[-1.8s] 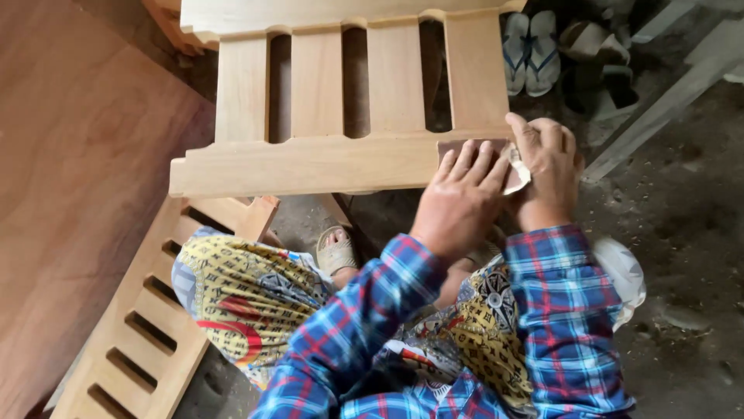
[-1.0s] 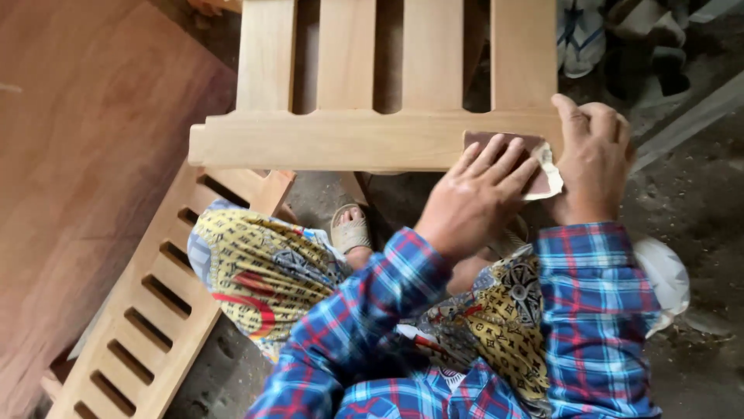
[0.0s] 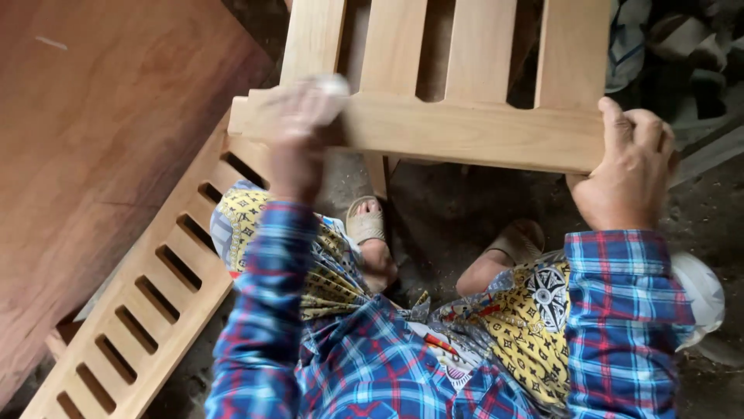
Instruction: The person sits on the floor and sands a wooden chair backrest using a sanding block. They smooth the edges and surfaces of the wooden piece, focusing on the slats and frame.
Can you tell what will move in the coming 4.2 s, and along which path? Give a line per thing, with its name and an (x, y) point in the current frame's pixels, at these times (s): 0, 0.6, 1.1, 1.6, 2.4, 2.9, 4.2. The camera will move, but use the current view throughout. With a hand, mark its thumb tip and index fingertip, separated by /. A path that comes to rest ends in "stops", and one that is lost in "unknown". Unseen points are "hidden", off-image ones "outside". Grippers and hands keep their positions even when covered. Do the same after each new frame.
light wooden backrest with four slats: (435, 49) (421, 47) (435, 51) (421, 41) (424, 30) (423, 30) (383, 44)
sanding block with reddish sandpaper: (314, 107) (455, 125) (523, 123) (451, 117) (428, 120) (660, 73) (532, 106)
left hand: (308, 141)/(324, 90) (457, 153)/(433, 86) (294, 102)/(285, 82) (324, 141)/(292, 119) (321, 137)/(290, 114) (319, 131)/(291, 111) (373, 133)/(367, 104)
right hand: (581, 170)/(604, 103) (408, 162)/(415, 105) (501, 134)/(504, 103) (437, 128)/(414, 118) (376, 164)/(406, 105) (620, 68)/(647, 53) (504, 108)/(496, 97)

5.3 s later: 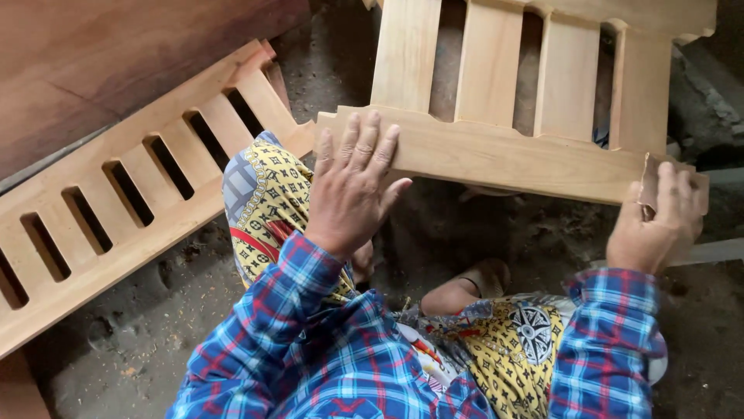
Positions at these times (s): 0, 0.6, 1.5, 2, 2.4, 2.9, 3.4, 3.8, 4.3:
sanding block with reddish sandpaper: (667, 186) (640, 174) (672, 178) (645, 170) (503, 159) (663, 181) (686, 183) (530, 182) (672, 176)
left hand: (410, 183)/(395, 127) (449, 183)/(452, 132) (437, 181)/(459, 137) (436, 187)/(461, 144) (432, 194)/(458, 144) (440, 201)/(457, 142) (437, 198)/(456, 141) (436, 202)/(452, 141) (443, 201)/(459, 143)
right hand: (638, 185)/(668, 166) (615, 172)/(618, 157) (654, 164)/(663, 159) (628, 176)/(619, 151) (453, 169)/(460, 150) (636, 177)/(652, 170) (663, 175)/(666, 168) (482, 184)/(499, 163) (650, 169)/(654, 159)

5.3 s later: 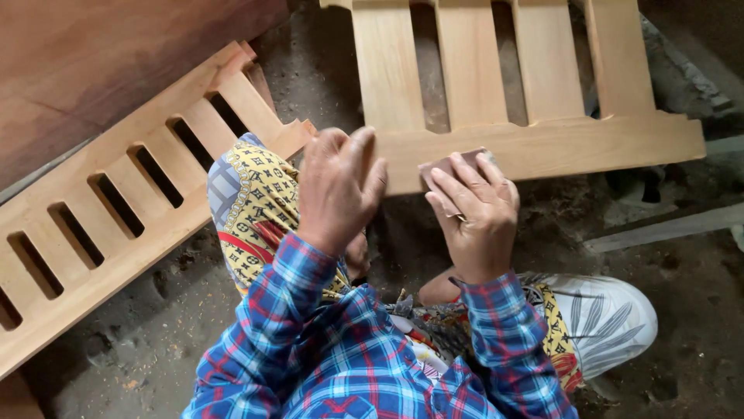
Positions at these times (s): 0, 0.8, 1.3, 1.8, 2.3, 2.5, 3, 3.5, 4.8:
light wooden backrest with four slats: (509, 68) (520, 78) (520, 78) (527, 80) stops
sanding block with reddish sandpaper: (459, 178) (437, 209) (406, 144) (389, 72) (407, 95) (410, 78) (402, 71) (388, 82) (411, 112)
left hand: (383, 162)/(373, 129) (458, 208)/(462, 160) (403, 159)/(429, 137) (407, 90)/(417, 80) (414, 99)/(435, 95) (423, 90)/(427, 101) (407, 87)/(414, 89) (393, 92)/(409, 84) (426, 115)/(439, 105)
right hand: (424, 195)/(433, 173) (486, 185)/(460, 180) (485, 163)/(497, 132) (470, 177)/(472, 159) (472, 179)/(474, 160) (477, 176)/(478, 161) (470, 179)/(476, 158) (473, 178)/(477, 158) (478, 178)/(478, 160)

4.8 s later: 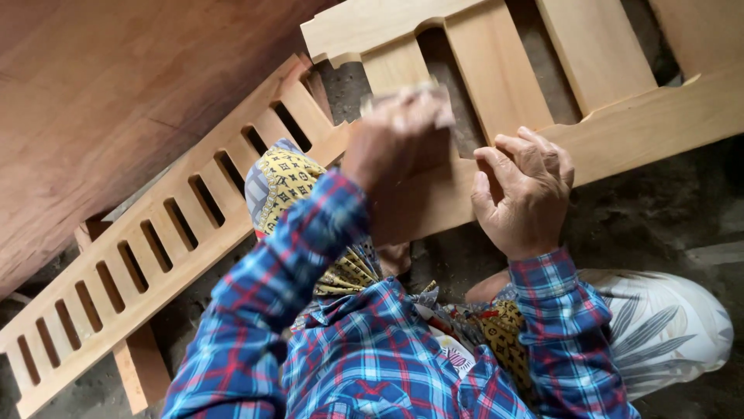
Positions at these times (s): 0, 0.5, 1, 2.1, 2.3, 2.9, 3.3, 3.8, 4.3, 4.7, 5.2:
light wooden backrest with four slats: (542, 63) (542, 63) (544, 64) (541, 63) (544, 61) (545, 58) (539, 64) (549, 83) (545, 82) stops
sanding block with reddish sandpaper: (407, 109) (419, 159) (406, 109) (425, 165) (421, 161) (424, 168) (442, 82) (488, 77) (478, 135) (502, 23) (485, 129)
left hand: (423, 111)/(435, 100) (437, 180)/(450, 162) (416, 123)/(430, 112) (422, 189)/(441, 161) (431, 194)/(442, 158) (437, 196)/(450, 171) (450, 98)/(469, 74) (478, 94)/(515, 84) (479, 163)/(508, 145) (489, 40)/(521, 30) (482, 153)/(510, 136)
right hand: (479, 175)/(478, 156) (477, 175)/(474, 156) (479, 175)/(476, 155) (451, 214)/(467, 155) (442, 217)/(453, 163) (531, 209)/(555, 123) (473, 203)/(530, 125) (508, 222)/(548, 149) (503, 222)/(542, 149) (498, 221)/(539, 149) (505, 219)/(541, 152)

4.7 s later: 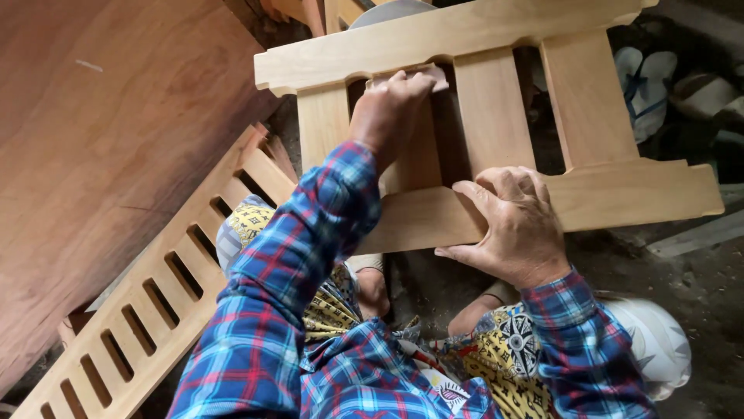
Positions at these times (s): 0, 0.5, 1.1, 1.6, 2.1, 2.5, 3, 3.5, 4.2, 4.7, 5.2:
light wooden backrest with four slats: (449, 128) (451, 122) (432, 119) (416, 113) (417, 115) (426, 116) stops
sanding block with reddish sandpaper: (408, 81) (410, 175) (390, 93) (357, 132) (366, 125) (456, 137) (444, 144) (467, 61) (476, 67) (447, 160) (480, 64)
left hand: (401, 97)/(425, 85) (412, 196)/(433, 178) (400, 110)/(413, 106) (366, 149)/(384, 135) (372, 135)/(392, 113) (470, 151)/(482, 141) (453, 167)/(469, 160) (477, 68)/(489, 61) (472, 81)/(504, 62) (448, 185)/(472, 178) (505, 73)/(498, 67)
right hand: (437, 258)/(458, 187) (444, 254)/(460, 189) (409, 245)/(433, 176) (384, 223)/(407, 168) (500, 234)/(514, 166) (516, 226)/(514, 178) (513, 222)/(509, 178) (517, 224)/(513, 179) (500, 233)/(508, 185) (501, 224)/(507, 184) (499, 235)/(511, 188)

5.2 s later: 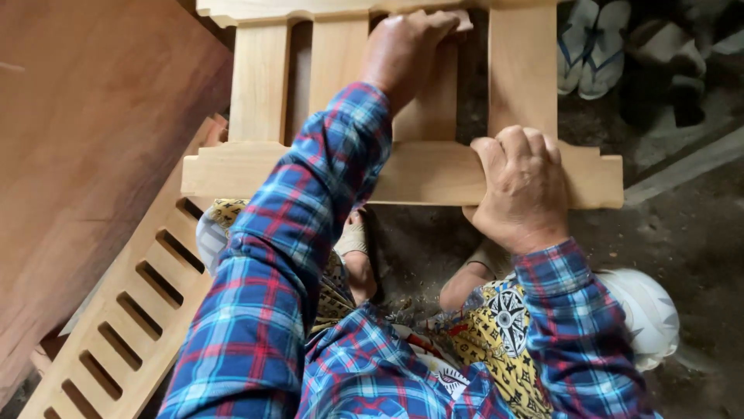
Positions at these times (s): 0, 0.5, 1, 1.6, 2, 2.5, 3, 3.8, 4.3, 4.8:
light wooden backrest with four slats: (381, 81) (368, 77) (353, 68) (350, 75) (351, 76) (365, 84) (362, 81) (368, 85) (366, 87) (368, 80)
sanding block with reddish sandpaper: (435, 23) (407, 138) (404, 131) (505, 140) (505, 92) (490, 169) (524, 58) (534, 66) (539, 126) (501, 162)
left hand: (461, 31)/(454, 25) (407, 148)/(423, 137) (393, 133)/(396, 112) (425, 224)/(426, 142) (423, 230)/(422, 156) (430, 244)/(438, 167) (429, 243)/(435, 166) (430, 247)/(440, 168) (429, 251)/(439, 177) (436, 245)/(439, 162)
right hand: (471, 201)/(478, 151) (438, 201)/(445, 161) (403, 160)/(428, 109) (482, 154)/(475, 135) (476, 101)/(469, 85) (461, 191)/(449, 174) (500, 82)/(491, 68) (503, 88)/(497, 76) (518, 143)/(507, 135) (472, 183)/(459, 180)

